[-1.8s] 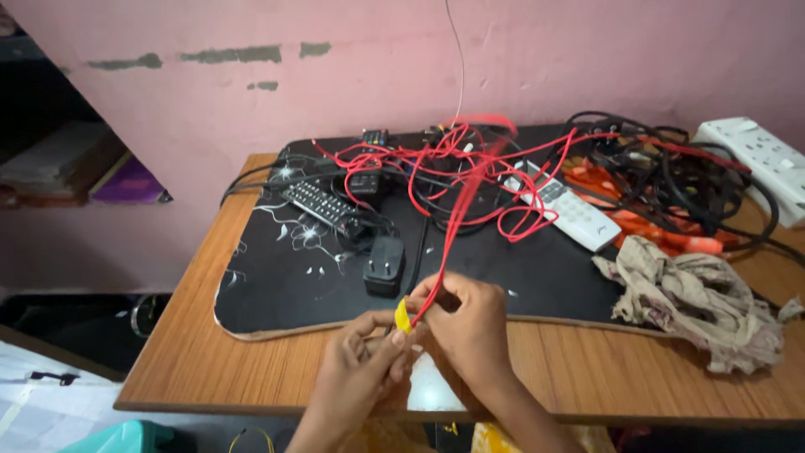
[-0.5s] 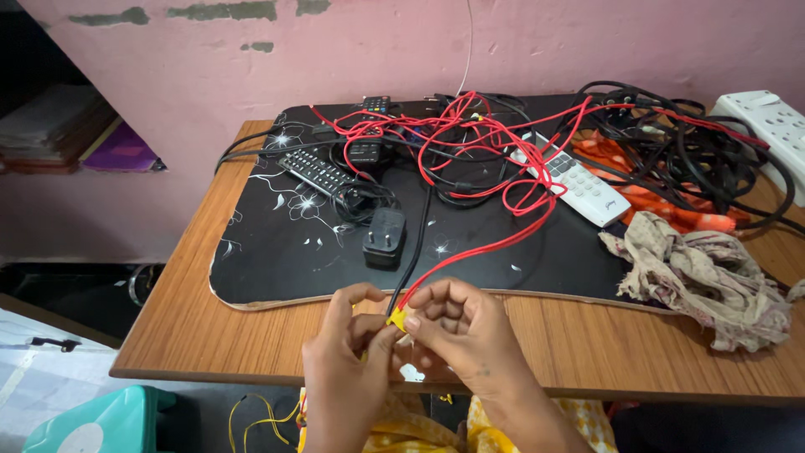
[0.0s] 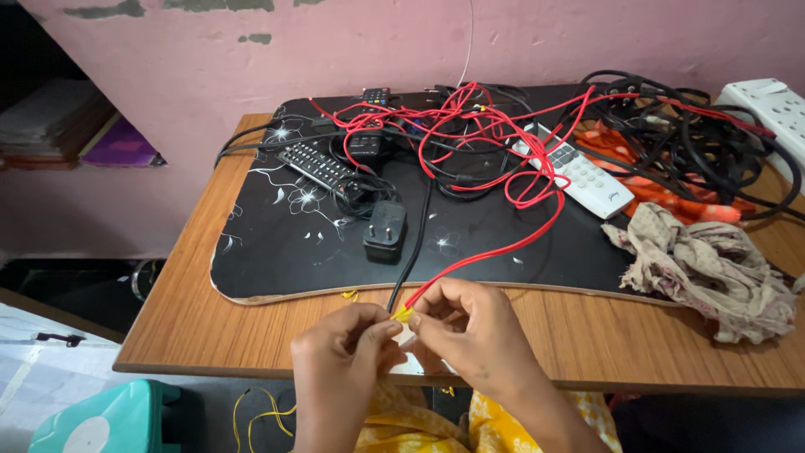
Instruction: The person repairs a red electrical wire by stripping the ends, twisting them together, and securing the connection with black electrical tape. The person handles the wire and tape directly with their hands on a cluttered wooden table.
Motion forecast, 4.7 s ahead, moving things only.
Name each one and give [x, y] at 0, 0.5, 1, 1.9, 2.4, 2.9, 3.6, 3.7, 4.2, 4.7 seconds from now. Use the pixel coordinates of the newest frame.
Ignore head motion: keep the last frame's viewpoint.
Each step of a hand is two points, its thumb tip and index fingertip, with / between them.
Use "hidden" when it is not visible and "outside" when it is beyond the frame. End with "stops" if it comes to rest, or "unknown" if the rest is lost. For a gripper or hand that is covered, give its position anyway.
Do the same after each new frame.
red electrical wire: [465, 263] [442, 243] [416, 239] [327, 212] [312, 242] [352, 320] [343, 331] [330, 344] [382, 271] [379, 263]
piece of yellow tape: [402, 315] [405, 295] [452, 269] hidden hidden [443, 348] [443, 348] [443, 348] hidden hidden
left hand: [388, 324]/[390, 319] [395, 321]/[401, 337] [351, 303]/[362, 305] [270, 293]/[275, 292] [243, 293]/[244, 295] [226, 331]/[240, 331] [196, 274]/[210, 271] [230, 267]/[240, 263] [269, 239]/[269, 241] [248, 232]/[254, 238]
right hand: [414, 318]/[418, 319] [418, 287]/[423, 283] [471, 268]/[457, 260] [481, 231]/[489, 224] [457, 193]/[461, 157] [388, 266]/[385, 233] [491, 241]/[496, 226] [453, 264]/[457, 229] [449, 276]/[450, 233] [432, 312]/[434, 319]

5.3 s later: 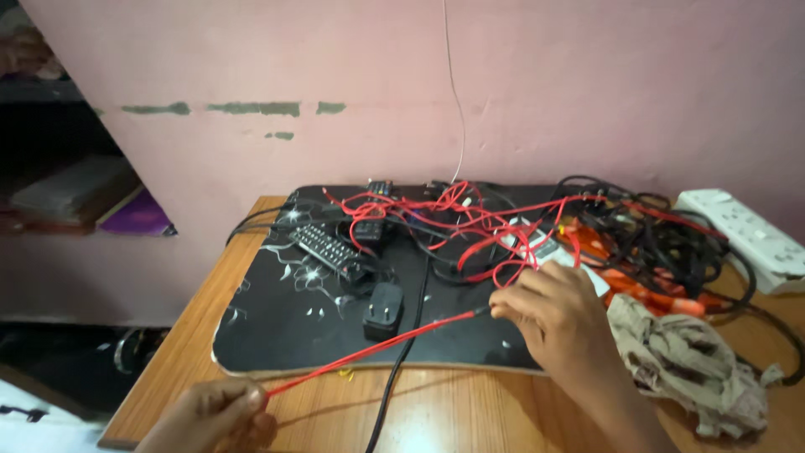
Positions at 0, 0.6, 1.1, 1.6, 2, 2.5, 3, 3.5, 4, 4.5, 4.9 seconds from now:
red electrical wire: [409, 335] [451, 315] [465, 311] [469, 333] [478, 332] [486, 326] [524, 329] [506, 339] [525, 346] [533, 345] [535, 357]
roll of black electrical tape: hidden hidden outside outside outside outside [465, 329] [436, 342] [454, 345] [465, 341] [453, 345]
left hand: [265, 388]/[264, 409] [421, 319]/[428, 316] [378, 354]/[387, 360] [388, 352]/[394, 359] [398, 335]/[401, 343] [417, 329]/[419, 327] [409, 339]/[415, 335] [408, 336]/[417, 329] [419, 344]/[424, 337] [420, 345]/[421, 344] [410, 332]/[410, 334]
right hand: [493, 312]/[502, 306] [487, 303]/[493, 297] [526, 282]/[530, 279] [559, 308]/[559, 283] outside outside [474, 357]/[466, 344] [447, 367]/[443, 359] [441, 377]/[456, 365] [437, 378]/[451, 363] [427, 387]/[437, 344]

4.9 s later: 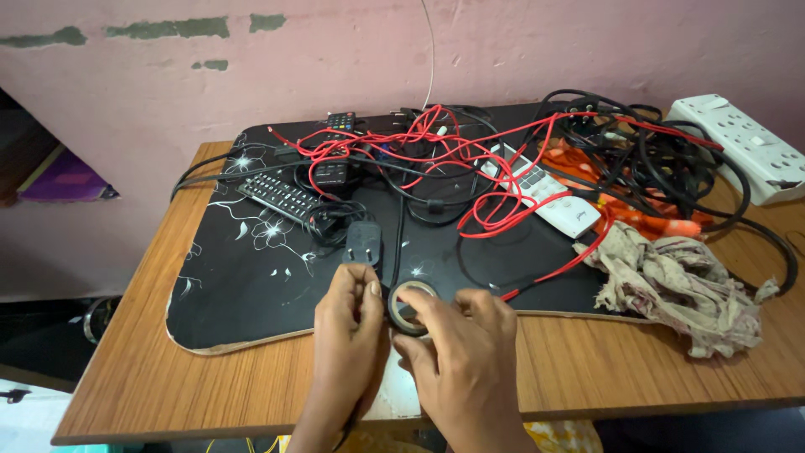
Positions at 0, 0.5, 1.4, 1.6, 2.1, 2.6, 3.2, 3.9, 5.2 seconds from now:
red electrical wire: [511, 296] [511, 314] [431, 343] [435, 360] [460, 380] [421, 326] [466, 343] [463, 360] [479, 362]
roll of black electrical tape: [413, 308] [405, 311] [586, 341] [578, 345] [580, 317] [487, 341] [388, 402] [401, 403] [412, 382]
left hand: [376, 285]/[377, 288] [366, 285]/[373, 272] [331, 321]/[332, 321] [347, 333]/[348, 326] [384, 381]/[382, 367] [386, 340]/[383, 329] [371, 353]/[384, 340] [363, 372]/[362, 348] [380, 364]/[398, 346]
right hand: [397, 344]/[404, 298] [397, 340]/[404, 297] [604, 353]/[579, 322] [600, 351]/[572, 320] [586, 316]/[560, 293] [507, 332]/[491, 296] [428, 382]/[431, 345] [420, 408]/[430, 378] [416, 387]/[432, 363]

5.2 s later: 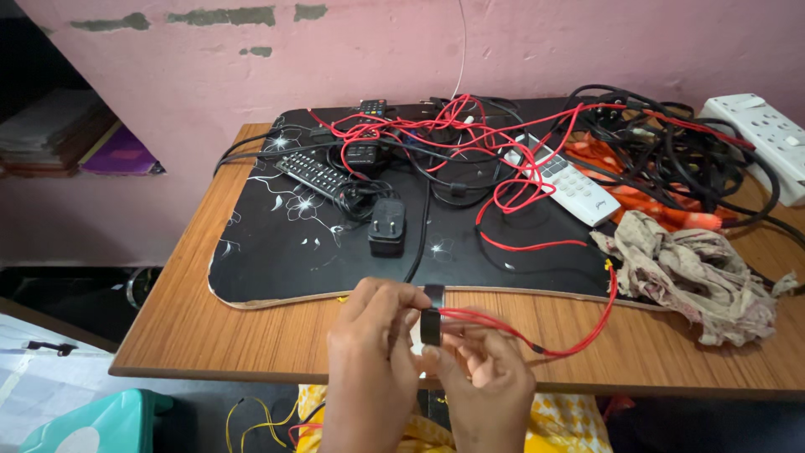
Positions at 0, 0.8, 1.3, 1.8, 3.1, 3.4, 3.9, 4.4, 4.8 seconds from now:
red electrical wire: [493, 323] [524, 316] [503, 299] [507, 282] [502, 290] [500, 298] [511, 284] [536, 321] [491, 290]
roll of black electrical tape: [430, 323] [448, 326] [423, 334] [434, 301] [427, 325] [434, 330] [443, 279] [456, 366] [436, 319]
left hand: [401, 321]/[418, 305] [414, 340]/[418, 326] [396, 316]/[409, 297] [406, 302]/[414, 290] [408, 296]/[414, 294] [411, 300]/[415, 299] [419, 326]/[427, 304] [429, 330]/[443, 314] [409, 300]/[411, 289]
right hand: [433, 353]/[449, 332] [455, 327]/[460, 287] [478, 311]/[441, 302] [438, 332]/[445, 285] [478, 302]/[438, 288] [454, 325]/[440, 327] [456, 315]/[465, 276] [458, 330]/[450, 323] [490, 293]/[447, 307]

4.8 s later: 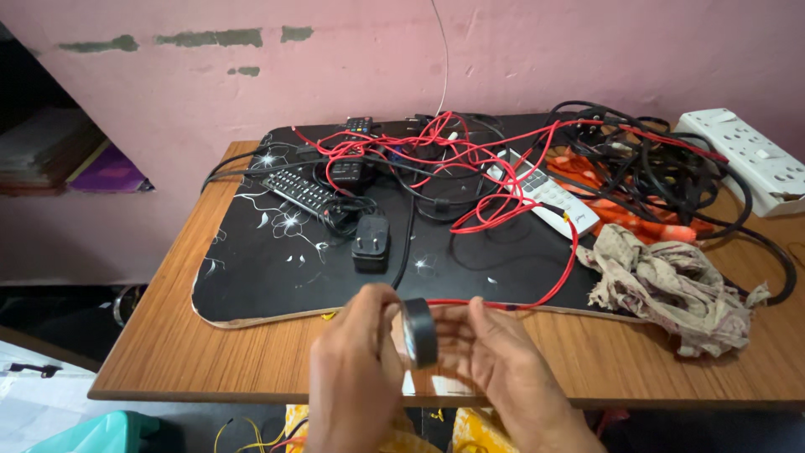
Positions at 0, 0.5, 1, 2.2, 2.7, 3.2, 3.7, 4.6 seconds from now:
red electrical wire: [472, 303] [480, 283] [491, 294] [423, 199] [425, 182] [424, 192] [427, 191] [509, 259]
roll of black electrical tape: [418, 332] [455, 351] [434, 338] hidden hidden hidden hidden [492, 224]
left hand: [392, 314]/[394, 304] [438, 341]/[428, 308] [419, 323]/[423, 314] [435, 245]/[426, 239] [437, 221]/[428, 214] [434, 227]/[427, 222] [447, 235]/[443, 228] [499, 324]/[501, 306]
right hand: [471, 307]/[430, 320] [446, 310]/[438, 305] [433, 351]/[441, 328] [433, 257]/[437, 246] [439, 229]/[440, 219] [441, 228]/[441, 220] [446, 222]/[448, 212] [471, 217]/[465, 190]

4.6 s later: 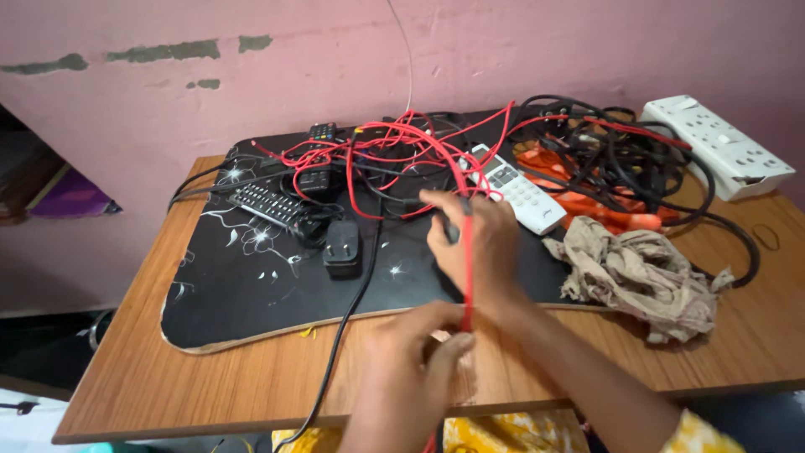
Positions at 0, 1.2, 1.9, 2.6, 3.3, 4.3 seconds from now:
red electrical wire: [468, 264] [412, 225] [396, 248] [402, 252] [401, 246] [416, 249]
roll of black electrical tape: [450, 229] [780, 302] stops
left hand: [461, 332]/[463, 312] [416, 269]/[419, 265] [395, 297]/[386, 272] [400, 329]/[412, 325] [385, 319]/[400, 330] [369, 313]/[380, 329]
right hand: [432, 222]/[423, 195] [508, 294]/[498, 287] [410, 314]/[403, 310] [428, 305]/[406, 299] [415, 304]/[408, 300] [410, 303]/[404, 311]

